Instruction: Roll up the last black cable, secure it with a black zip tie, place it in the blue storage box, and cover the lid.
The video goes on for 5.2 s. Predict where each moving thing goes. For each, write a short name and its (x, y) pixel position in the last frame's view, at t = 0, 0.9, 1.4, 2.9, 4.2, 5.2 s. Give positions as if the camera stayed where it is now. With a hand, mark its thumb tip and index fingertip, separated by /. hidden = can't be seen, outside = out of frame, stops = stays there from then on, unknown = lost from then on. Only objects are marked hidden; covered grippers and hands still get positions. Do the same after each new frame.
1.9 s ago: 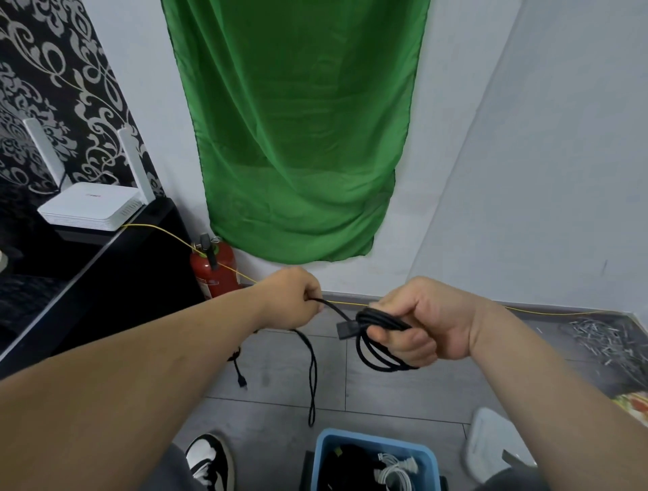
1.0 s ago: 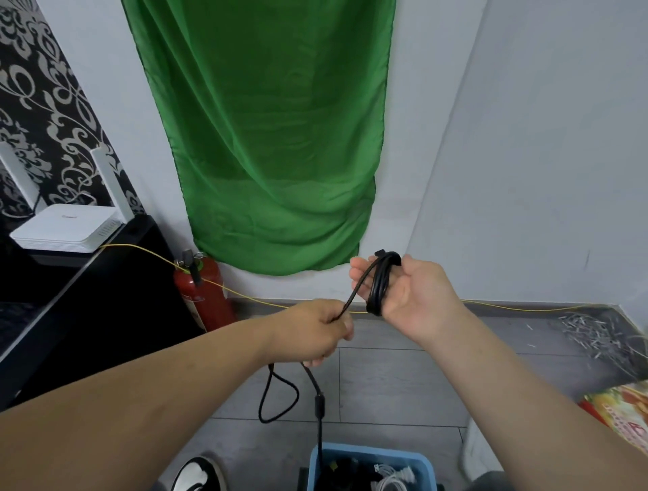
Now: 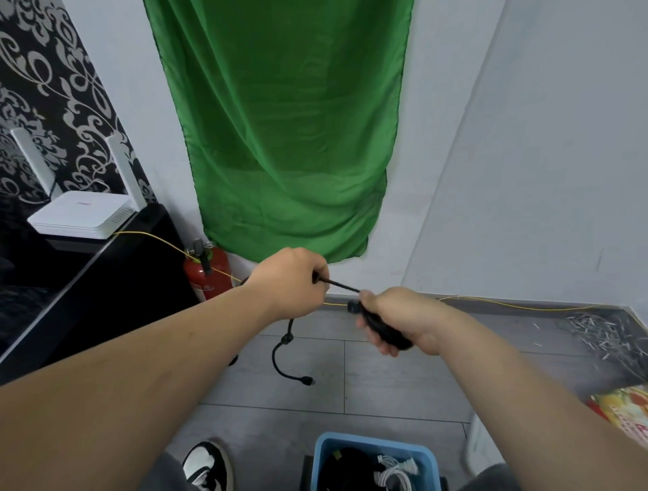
black cable: (383, 326) (393, 274) (369, 257) (373, 348) (355, 348) (333, 320)
left hand: (322, 280)/(326, 287) (279, 323)/(300, 306) (363, 330)/(366, 337) (283, 303)/(279, 310) (303, 321)/(291, 322) (264, 300)/(272, 302)
right hand: (360, 293)/(361, 329) (409, 244)/(398, 253) (384, 227)/(383, 234) (347, 312)/(363, 351) (325, 311)/(335, 351) (310, 291)/(313, 314)

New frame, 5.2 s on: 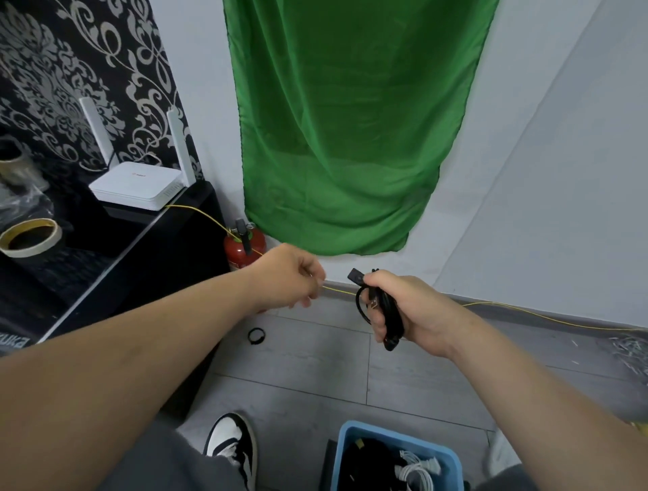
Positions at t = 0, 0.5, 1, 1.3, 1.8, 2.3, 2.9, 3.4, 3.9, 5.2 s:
black cable: (384, 312) (306, 308) (323, 308) (333, 294) (399, 294) (429, 305) (428, 298) (405, 316) (409, 314) (392, 331)
black cable tie strap: (256, 336) (256, 336) (256, 336) (304, 295) (376, 263) (405, 278) (378, 301) (374, 324) (380, 327) (366, 318)
left hand: (313, 285)/(321, 287) (252, 332)/(249, 340) (263, 357)/(266, 341) (298, 309)/(303, 307) (371, 263)/(370, 250) (406, 305)/(409, 262) (378, 241)/(378, 238) (388, 266)/(395, 264) (389, 271)/(416, 273) (375, 305)/(393, 288)
right hand: (362, 281)/(364, 303) (289, 294)/(289, 306) (311, 298)/(310, 305) (318, 278)/(319, 287) (372, 253)/(372, 274) (402, 275)/(412, 298) (405, 266)/(399, 281) (392, 268)/(376, 305) (391, 258)/(380, 317) (386, 286)/(367, 316)

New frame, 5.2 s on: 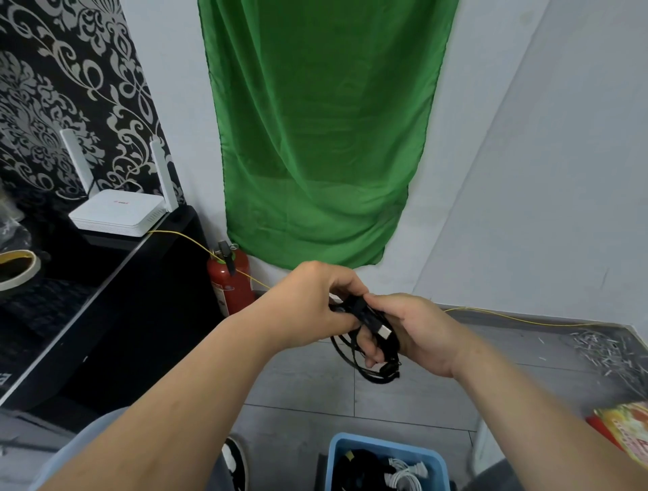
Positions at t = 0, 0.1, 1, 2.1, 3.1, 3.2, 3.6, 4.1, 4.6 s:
black cable: (371, 339) (371, 339) (378, 329) (376, 334) (365, 334) (369, 331) (374, 332) (373, 349) (390, 359)
black cable tie strap: (346, 329) (346, 329) (358, 305) (367, 301) (366, 319) (367, 320) (372, 300) (361, 315) (386, 330)
left hand: (354, 317)/(369, 300) (354, 318)/(368, 302) (376, 317)/(381, 299) (373, 314)/(369, 311) (366, 313)/(365, 299) (365, 313)/(372, 297) (369, 313)/(374, 297) (370, 323)/(362, 307) (388, 340)/(375, 324)
right hand: (363, 298)/(348, 327) (363, 298)/(349, 328) (372, 291)/(357, 299) (369, 294)/(372, 279) (371, 312)/(367, 298) (373, 305)/(365, 297) (375, 295)/(363, 295) (366, 310)/(358, 324) (387, 316)/(374, 342)

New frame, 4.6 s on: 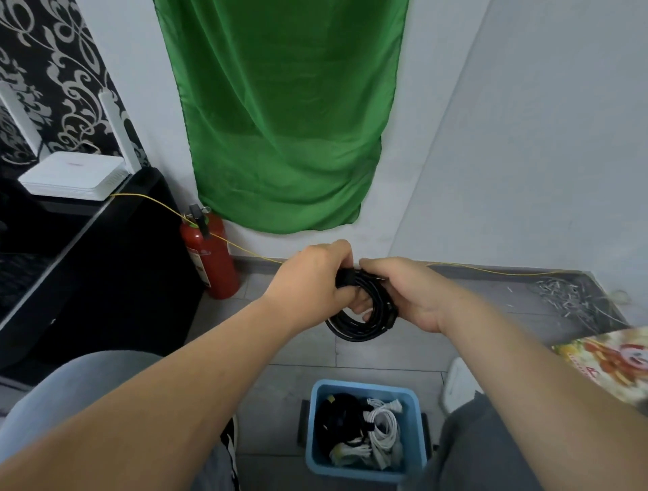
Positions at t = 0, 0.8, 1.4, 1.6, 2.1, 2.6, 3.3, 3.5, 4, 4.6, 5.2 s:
black cable: (361, 306) (375, 421) (380, 426) (385, 431) (383, 367) (383, 367) (383, 367) (383, 367) hidden hidden hidden
blue storage box: (366, 430) (366, 430) (366, 430) (366, 430) (366, 402) (363, 365) stops
white box lid with grey handle: (463, 390) (463, 390) (463, 390) (463, 390) (463, 390) (463, 390) (504, 330) (503, 297) (372, 333) (362, 340) (364, 349)
left hand: (358, 286)/(346, 272) (368, 412)/(357, 400) (375, 419)/(361, 405) (373, 394)/(363, 385) (325, 373)/(328, 355) (354, 340)/(354, 314) (408, 353)/(413, 333) (395, 328)/(387, 317) (322, 357)/(316, 355) (319, 362)/(295, 351) (317, 363)/(314, 361)
right hand: (357, 265)/(345, 290) (401, 405)/(394, 402) (399, 442)/(383, 420) (425, 412)/(423, 406) (413, 402)/(412, 404) (443, 380)/(443, 380) (480, 382)/(489, 370) (462, 346)/(467, 331) (361, 363)/(354, 349) (395, 352)/(414, 364) (403, 362)/(403, 373)

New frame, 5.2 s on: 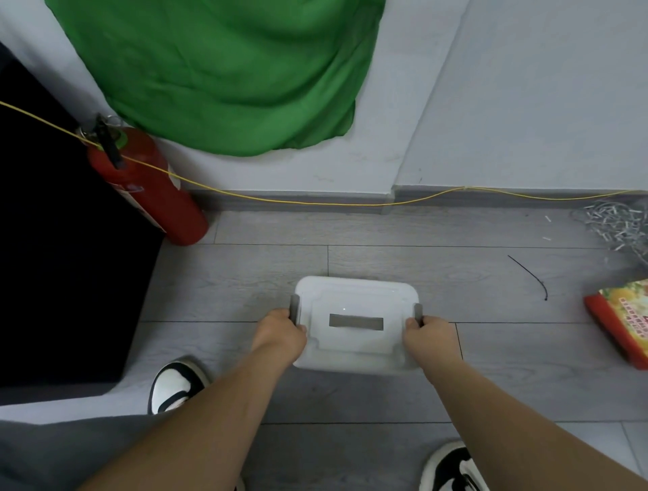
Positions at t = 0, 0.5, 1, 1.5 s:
blue storage box: (356, 332) (357, 332) (340, 303) hidden
white box lid with grey handle: (356, 323) (357, 323) (340, 293) (340, 316)
left hand: (300, 326)/(297, 321) (299, 321)/(295, 320) (285, 305)/(283, 297) (319, 271)/(308, 233)
right hand: (411, 320)/(410, 334) (413, 321)/(411, 326) (394, 311)/(390, 295) (404, 248)/(390, 261)

